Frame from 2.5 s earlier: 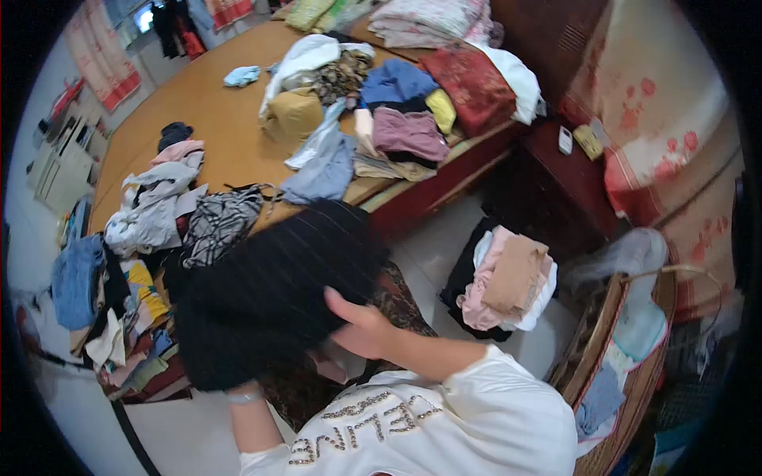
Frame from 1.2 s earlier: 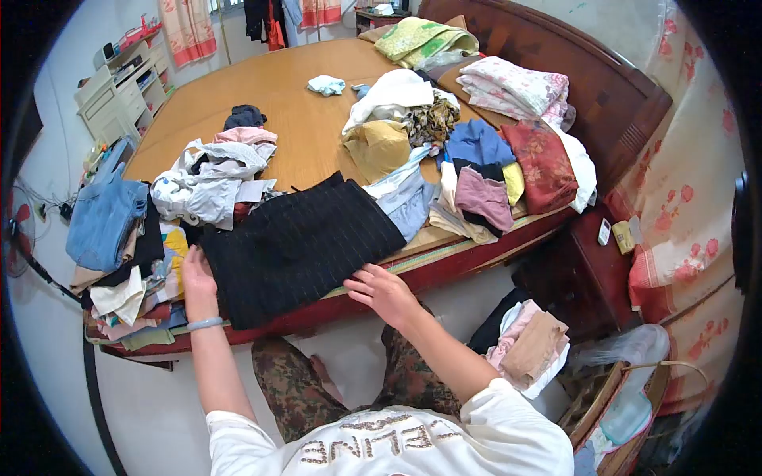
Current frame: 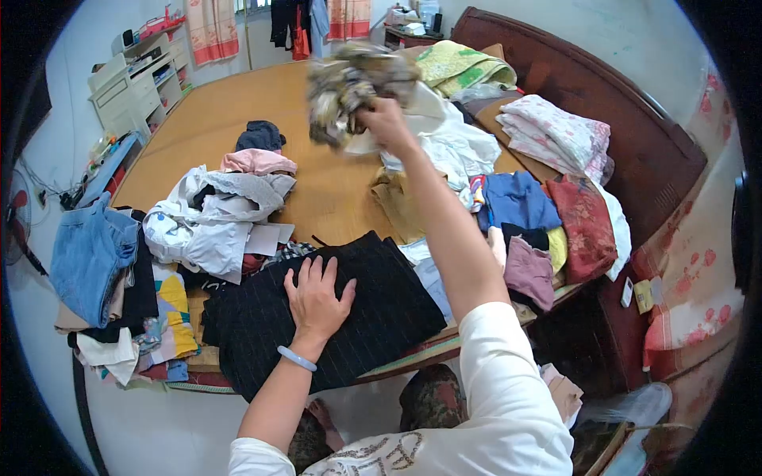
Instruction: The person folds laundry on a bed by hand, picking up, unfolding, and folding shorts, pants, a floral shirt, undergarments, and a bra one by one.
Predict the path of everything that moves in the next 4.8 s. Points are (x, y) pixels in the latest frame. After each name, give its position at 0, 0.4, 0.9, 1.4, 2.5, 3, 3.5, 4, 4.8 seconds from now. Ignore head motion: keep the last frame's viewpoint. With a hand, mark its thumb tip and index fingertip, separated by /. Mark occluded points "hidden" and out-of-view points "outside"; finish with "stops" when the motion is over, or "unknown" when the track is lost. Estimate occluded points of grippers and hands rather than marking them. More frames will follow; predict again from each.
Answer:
yellow floral shirt: (355, 93) (449, 104) (472, 386) (448, 461) outside outside outside outside (385, 421)
cream white garment: (399, 125) (354, 137) stops
left hand: (351, 283)/(332, 260) (348, 286)/(329, 265) (386, 369)/(414, 326) (288, 464)/(315, 466) outside/(484, 458) outside/(326, 465) outside/(280, 459) (379, 463)/(380, 427) unknown
right hand: (359, 115)/(355, 109) (481, 87)/(473, 74) (584, 370)/(576, 315) (620, 352)/(612, 323) outside (388, 459)/(380, 431) (525, 424)/(530, 412) unknown

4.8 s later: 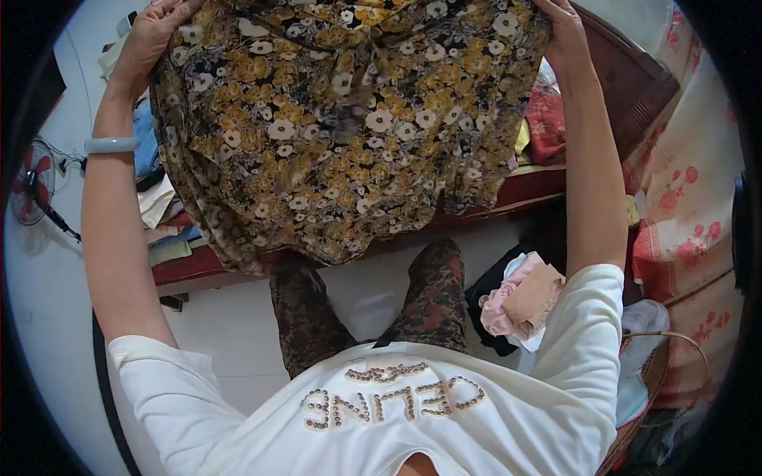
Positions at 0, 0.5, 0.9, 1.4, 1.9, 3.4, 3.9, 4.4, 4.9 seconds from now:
yellow floral shirt: (345, 125) (369, 123) (385, 120) (369, 122) (338, 106) (381, 174) (276, 169) (270, 223) (235, 222)
left hand: (188, 11)/(200, 8) (212, 68)/(210, 62) (205, 64)/(219, 51) (200, 74)/(218, 62) (175, 57)/(175, 51) (365, 69)/(383, 56) (196, 56)/(233, 44) (197, 158)/(234, 155) (120, 129)/(141, 120)
right hand: outside outside outside outside outside (376, 59)/(376, 37) (343, 330)/(341, 314) (313, 210)/(297, 186) (335, 257)/(329, 250)

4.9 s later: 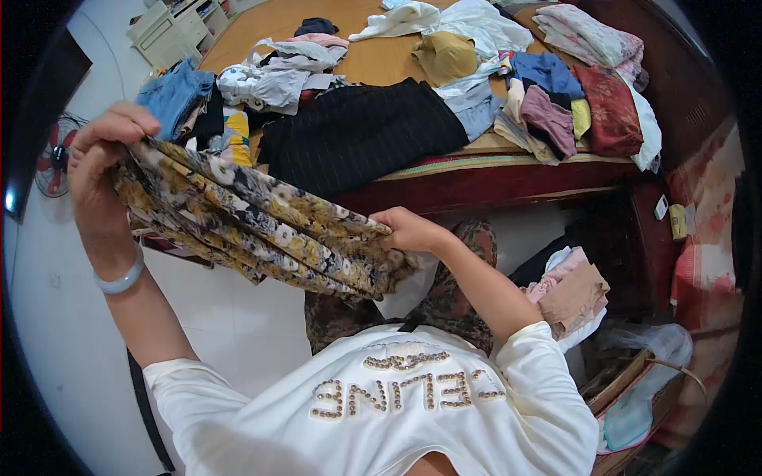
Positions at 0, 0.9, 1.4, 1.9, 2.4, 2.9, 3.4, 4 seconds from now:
yellow floral shirt: (262, 224) (237, 212) (248, 217) (339, 159) (477, 109) (578, 125) (449, 255) (394, 276)
left hand: (115, 156)/(135, 144) (138, 136)/(161, 119) (124, 153)/(141, 137) (205, 98)/(215, 90) (371, 29)/(372, 22) (548, 13)/(555, 6) (334, 214)/(335, 204) (394, 350)/(414, 295)
right hand: (372, 246)/(367, 237) (375, 252)/(371, 235) (407, 215)/(401, 210) (587, 142)/(573, 112) (687, 148)/(685, 130) (731, 242)/(732, 231) (623, 392)/(617, 373) (537, 411)/(515, 403)

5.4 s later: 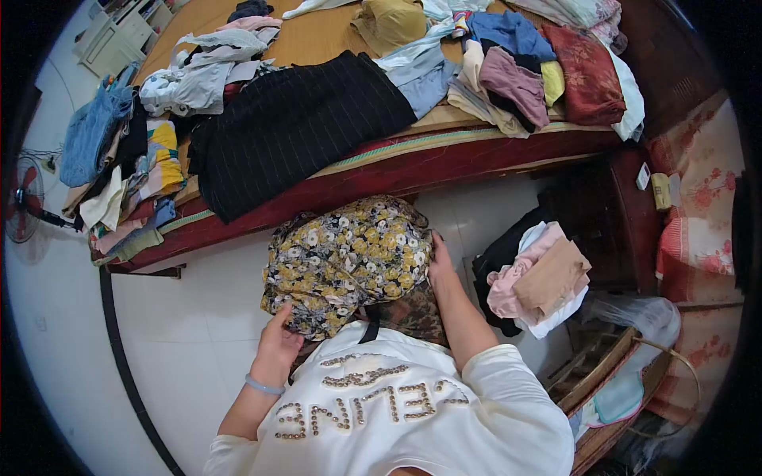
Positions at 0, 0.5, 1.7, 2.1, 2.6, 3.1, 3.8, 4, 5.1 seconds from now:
black pinstriped pants: (300, 129) (300, 129) (300, 129) (300, 129) (300, 129) (300, 129) (300, 129) (300, 129) (343, 112)
yellow floral shirt: (348, 262) (366, 249) (354, 260) (385, 254) (397, 270) (396, 276) (349, 292) (364, 293) (408, 264)
left hand: (289, 305)/(291, 305) (279, 287)/(281, 278) (352, 288)/(342, 271) (418, 323)/(428, 294) (362, 255)/(367, 244) (323, 234)/(388, 238) (361, 285)/(369, 270) (258, 219)/(271, 219) (345, 84)/(330, 63)
right hand: (432, 229)/(417, 229) (456, 210)/(446, 200) (417, 275)/(398, 269) (427, 256)/(424, 252) (416, 286)/(417, 259) (459, 256)/(435, 236) (391, 291)/(388, 260) (395, 290)/(388, 268) (435, 260)/(423, 241)

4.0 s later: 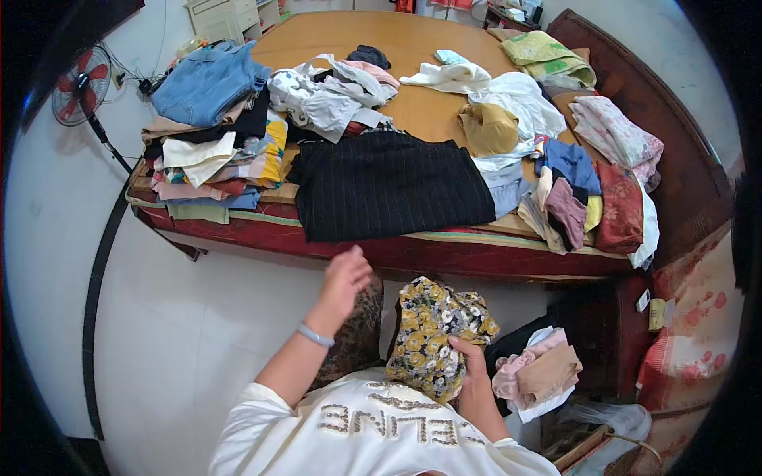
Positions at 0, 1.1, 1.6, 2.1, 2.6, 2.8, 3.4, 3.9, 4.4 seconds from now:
black pinstriped pants: (391, 186) (439, 192) (408, 218) stops
yellow floral shirt: (437, 336) (467, 324) (444, 167) (422, 174) (436, 181) stops
white printed underwear: (292, 90) (292, 90) (292, 90) (292, 90) (295, 89) (370, 58) (448, 96) (447, 98) (433, 69)
left hand: (355, 250)/(359, 254) (457, 173)/(450, 150) (394, 153)/(425, 158) (418, 167)/(426, 173) (317, 98)/(303, 106) (408, 96)/(407, 84) (434, 145)/(431, 140) (426, 145)/(428, 140) (419, 122)/(415, 117)
right hand: (449, 342)/(443, 326) (485, 327)/(476, 312) (467, 162)/(462, 165) (446, 144)/(459, 120) (428, 168)/(438, 150) (427, 166)/(438, 150) (429, 168)/(440, 152) (454, 133)/(454, 129) (463, 96)/(458, 86)

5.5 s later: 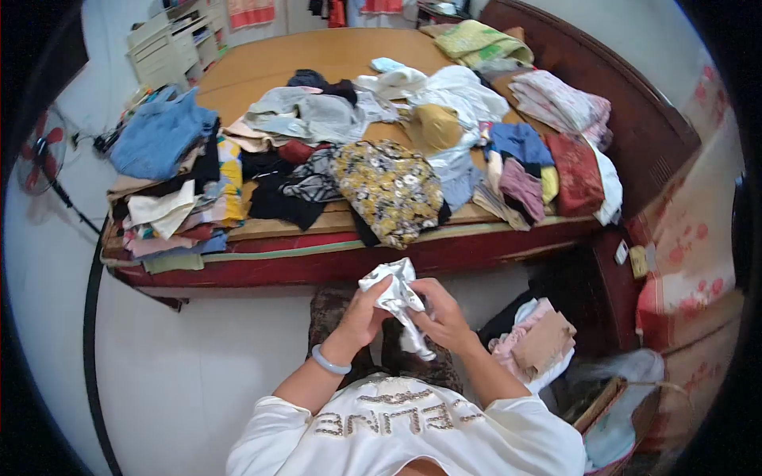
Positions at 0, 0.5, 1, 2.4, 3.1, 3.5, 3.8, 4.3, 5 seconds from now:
black pinstriped pants: (367, 230) (367, 230) (367, 230) (367, 230) (425, 218) (399, 233) stops
yellow floral shirt: (388, 190) (388, 190) (388, 190) (388, 190) (382, 184) (365, 194) stops
white printed underwear: (395, 300) (418, 275) (421, 279) (445, 314) (479, 275) (459, 185) (449, 189) stops
light grey bra: (307, 115) (307, 115) (307, 115) (307, 115) (307, 115) (307, 115) (307, 115) (307, 115) (270, 101)
left hand: (386, 277)/(398, 272) (352, 253)/(364, 247) (414, 280)/(412, 280) (422, 301)/(428, 296) (364, 195)/(354, 182) (331, 203)/(326, 188) (330, 203)/(325, 191) (291, 143)/(285, 136) (220, 46)/(254, 26)
right hand: (413, 310)/(411, 287) (489, 253)/(477, 250) (450, 281)/(444, 258) (467, 317)/(460, 300) (499, 272)/(495, 256) (485, 184)/(491, 172) (438, 172)/(448, 149) (430, 186)/(435, 170) (429, 186)/(435, 170)

